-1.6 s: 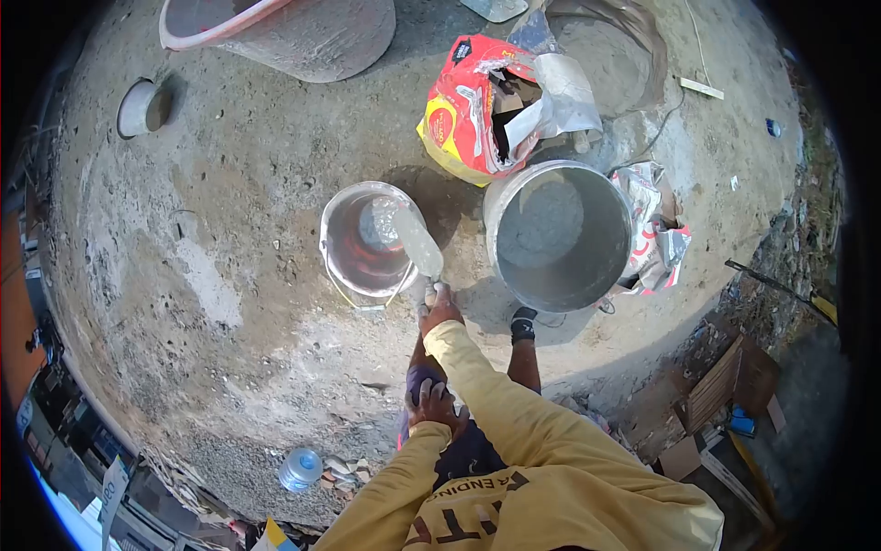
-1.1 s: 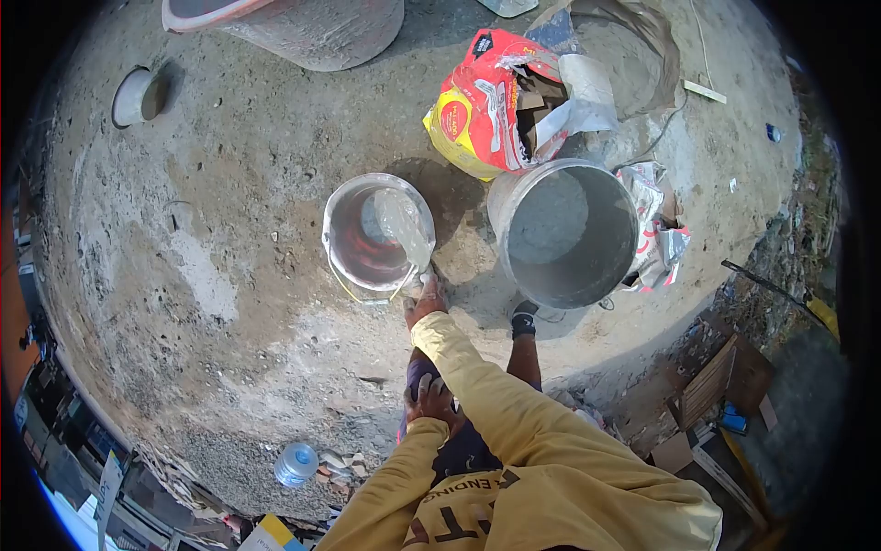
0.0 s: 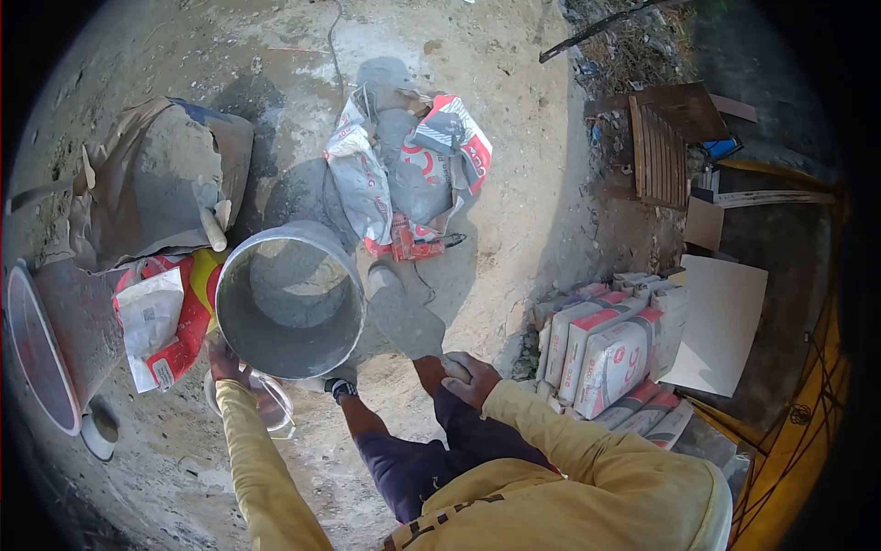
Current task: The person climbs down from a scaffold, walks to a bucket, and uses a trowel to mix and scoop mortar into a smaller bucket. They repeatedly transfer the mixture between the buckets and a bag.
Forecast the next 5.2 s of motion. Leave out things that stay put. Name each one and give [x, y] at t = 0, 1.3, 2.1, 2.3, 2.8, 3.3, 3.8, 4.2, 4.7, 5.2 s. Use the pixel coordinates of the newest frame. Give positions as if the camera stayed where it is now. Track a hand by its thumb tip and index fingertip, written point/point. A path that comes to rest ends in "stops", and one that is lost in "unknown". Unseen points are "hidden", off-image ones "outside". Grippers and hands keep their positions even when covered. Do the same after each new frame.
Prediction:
steel trowel with wooden handle: [414, 328] [380, 258] [378, 251] [375, 257] [321, 354] [267, 420] [258, 443] [295, 378] [330, 269] [308, 276]
large grey cement-coated bucket: [290, 300] [369, 263] [372, 261] [361, 269] [307, 304] stops
left hand: [206, 341]/[225, 331] [309, 316]/[312, 318] [345, 311]/[340, 314] [315, 320]/[314, 320] [238, 354]/[252, 345] [353, 464]/[347, 458] [370, 467]/[349, 459] [372, 461]/[355, 455] [372, 456]/[355, 450] [362, 455]/[347, 449]
right hand: [447, 382]/[450, 355] [392, 296]/[396, 271] [401, 275]/[400, 255] [413, 285]/[413, 263] [370, 386]/[368, 357] [291, 438]/[292, 418] [269, 449]/[279, 450] [332, 419]/[337, 398] [330, 314]/[336, 294] [312, 307]/[322, 295]

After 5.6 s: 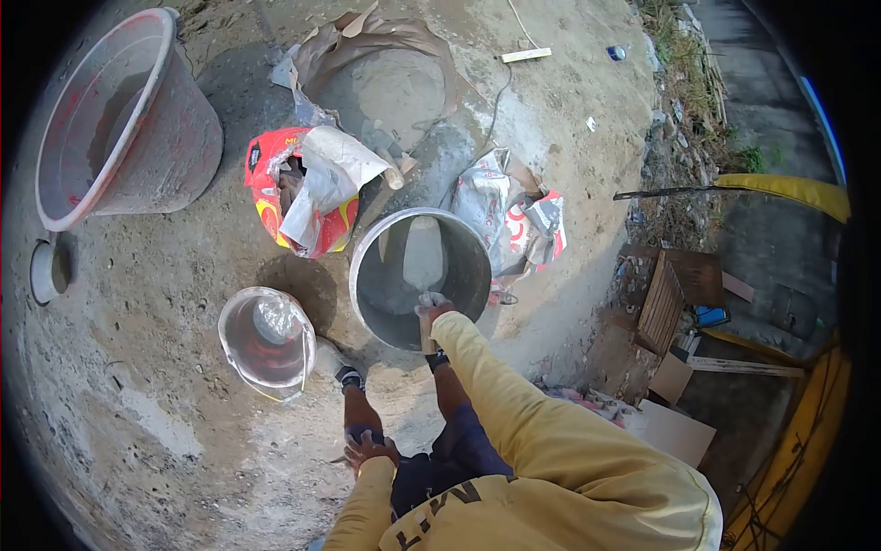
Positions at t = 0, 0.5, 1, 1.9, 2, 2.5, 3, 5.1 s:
steel trowel with wooden handle: [425, 266] [353, 323] [279, 365] [430, 275] [429, 271] [406, 270] [423, 268] [400, 269]
left hand: [387, 442]/[368, 434] [374, 449]/[356, 440] [370, 454]/[353, 446] [391, 447]/[372, 438] [394, 447]/[375, 438] [396, 445]/[378, 437] [392, 445]/[371, 437] [390, 445]/[371, 436]
right hand: [412, 309]/[419, 296] [379, 379]/[384, 350] [291, 373]/[294, 379] [415, 320]/[420, 313] [413, 319]/[417, 312] [387, 283]/[399, 279] [407, 301]/[411, 296] [385, 285]/[396, 285]

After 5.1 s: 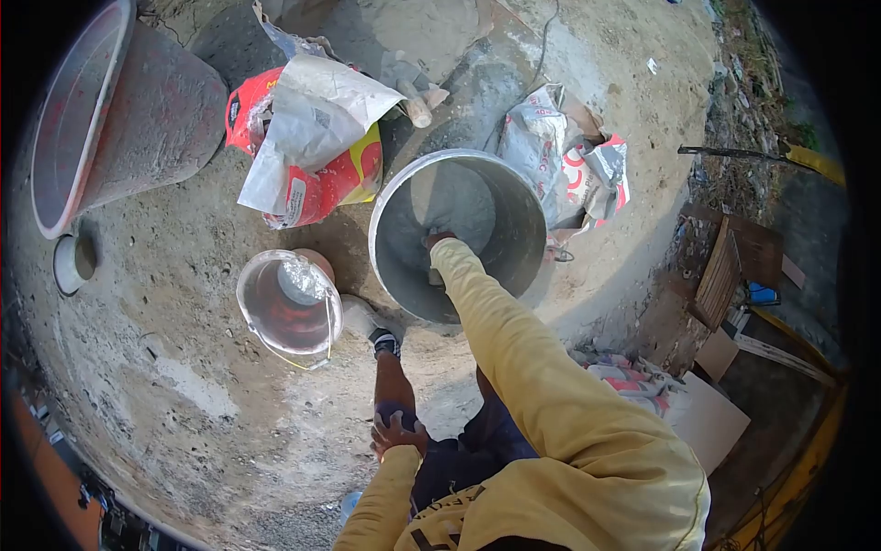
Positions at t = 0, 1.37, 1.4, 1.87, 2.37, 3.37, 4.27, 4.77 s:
steel trowel with wooden handle: [439, 220] [288, 337] [286, 337] [292, 368] [478, 213] [466, 218] [292, 320] [294, 324]
left hand: [417, 426]/[398, 414] [401, 435]/[384, 422] [401, 435]/[384, 422] [397, 435]/[382, 421] [411, 429]/[394, 419] [415, 424]/[395, 412] [396, 437]/[383, 424] [397, 435]/[382, 421]
right hand: [421, 239]/[435, 238] [305, 353]/[301, 359] [304, 353]/[299, 358] [327, 399]/[318, 394] [467, 267]/[477, 255] [450, 263]/[462, 253] [307, 328]/[304, 333] [309, 334]/[306, 343]

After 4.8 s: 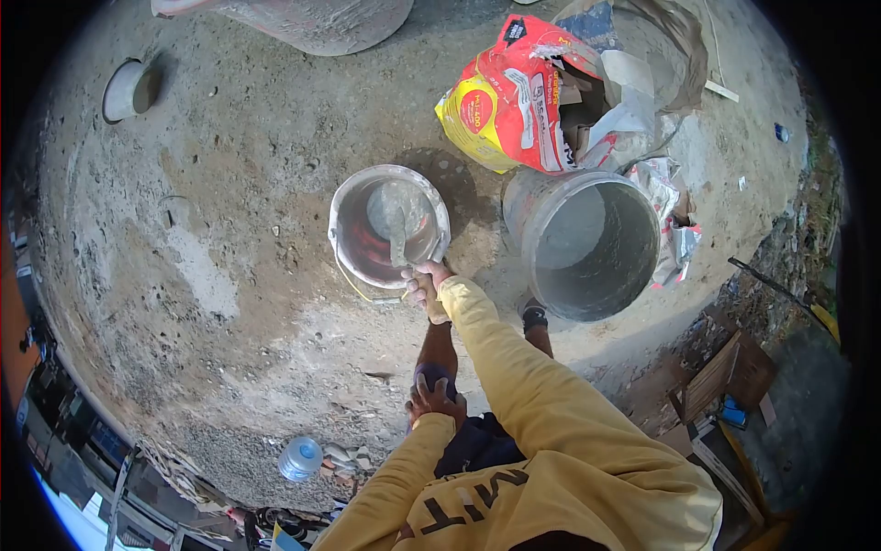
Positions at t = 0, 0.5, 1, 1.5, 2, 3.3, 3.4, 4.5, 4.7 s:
steel trowel with wooden handle: [402, 251] [396, 275] [452, 271] [543, 324] [651, 258] [652, 230] [653, 225] [655, 235] [658, 233]
left hand: [458, 400]/[442, 382] [472, 399]/[453, 381] [481, 404]/[465, 382] [488, 394]/[472, 376] [502, 388]/[488, 372] [510, 385]/[494, 369] stops
right hand: [416, 267]/[402, 275] [413, 301]/[408, 306] [453, 318]/[450, 298] [555, 359]/[545, 344] [640, 274]/[637, 272] [644, 247]/[646, 255] [647, 242]/[644, 248] stops

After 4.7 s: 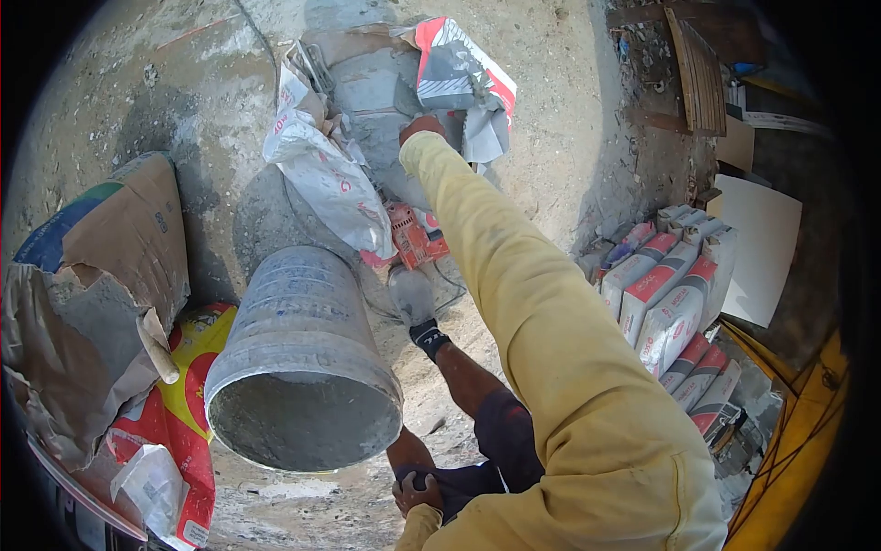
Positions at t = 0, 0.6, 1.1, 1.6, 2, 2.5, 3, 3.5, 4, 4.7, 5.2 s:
steel trowel with wooden handle: [409, 106] [400, 123] [410, 153] [314, 452] [301, 486] [291, 461] [305, 460] [305, 461] [301, 461] [278, 466] [289, 456]
left hand: [432, 480]/[413, 476] [424, 488]/[408, 482] [427, 495]/[411, 489] [422, 505]/[406, 496] [416, 512]/[403, 501] stops
right hand: [405, 137]/[421, 132] [403, 172]/[429, 158] [431, 229]/[460, 197] [395, 490]/[395, 473] [351, 505]/[336, 491] [330, 477]/[317, 460] [342, 476]/[327, 459] [339, 470]/[321, 455] [336, 469]/[318, 454] [300, 468]/[283, 455] [320, 466]/[301, 448]

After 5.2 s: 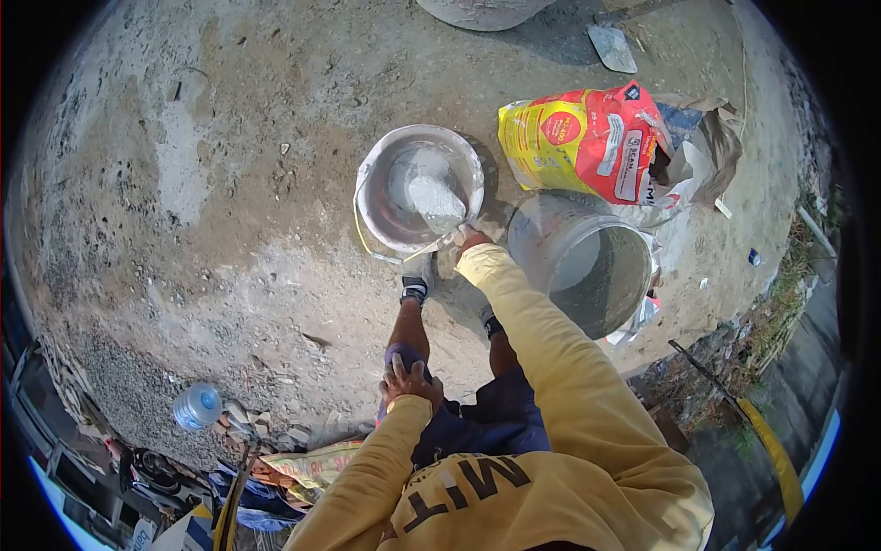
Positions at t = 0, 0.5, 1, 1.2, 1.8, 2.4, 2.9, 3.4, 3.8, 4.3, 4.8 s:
steel trowel with wooden handle: [442, 209] [419, 220] [415, 223] [409, 224] [416, 219] [454, 192] [464, 201] [456, 193] [456, 193] [453, 218] [435, 220]
right hand: [452, 256]/[464, 232] [401, 259]/[422, 249] [400, 261]/[411, 253] [392, 263]/[408, 254] [404, 263]/[423, 246] [460, 254]/[473, 223] [473, 251]/[481, 229] [460, 240]/[470, 216] [447, 247]/[465, 229] [442, 269]/[460, 252] [414, 260]/[430, 250]

